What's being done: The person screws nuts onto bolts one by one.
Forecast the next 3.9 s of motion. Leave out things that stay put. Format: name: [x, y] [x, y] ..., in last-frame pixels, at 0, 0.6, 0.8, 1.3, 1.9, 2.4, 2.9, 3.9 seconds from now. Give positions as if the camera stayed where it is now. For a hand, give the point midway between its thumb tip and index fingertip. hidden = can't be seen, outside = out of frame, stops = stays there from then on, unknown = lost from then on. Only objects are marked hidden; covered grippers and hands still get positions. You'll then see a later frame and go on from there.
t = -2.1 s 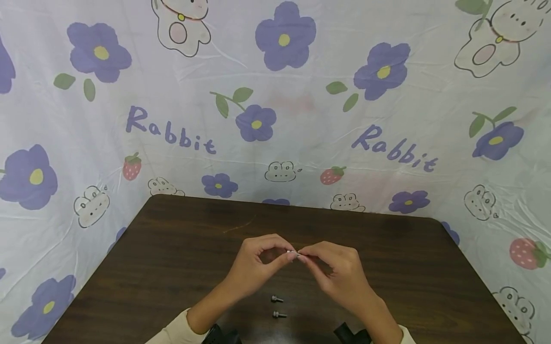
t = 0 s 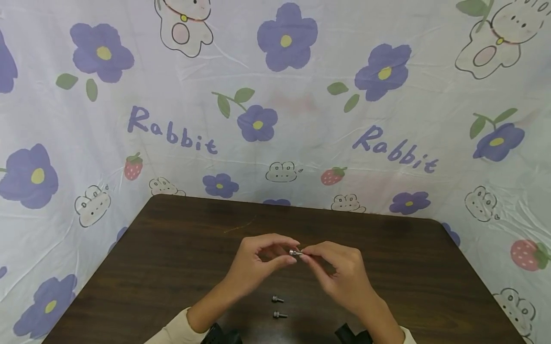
silver bolt with nut: [295, 252] [295, 252] [295, 252] [296, 254] [292, 250] [288, 270] [282, 282] [280, 294]
left hand: [297, 244] [298, 247] [298, 247] [298, 248] [293, 243] [290, 259] [286, 271] [285, 281]
right hand: [303, 248] [303, 249] [304, 248] [303, 249] [301, 246] [296, 262] [291, 274] [288, 284]

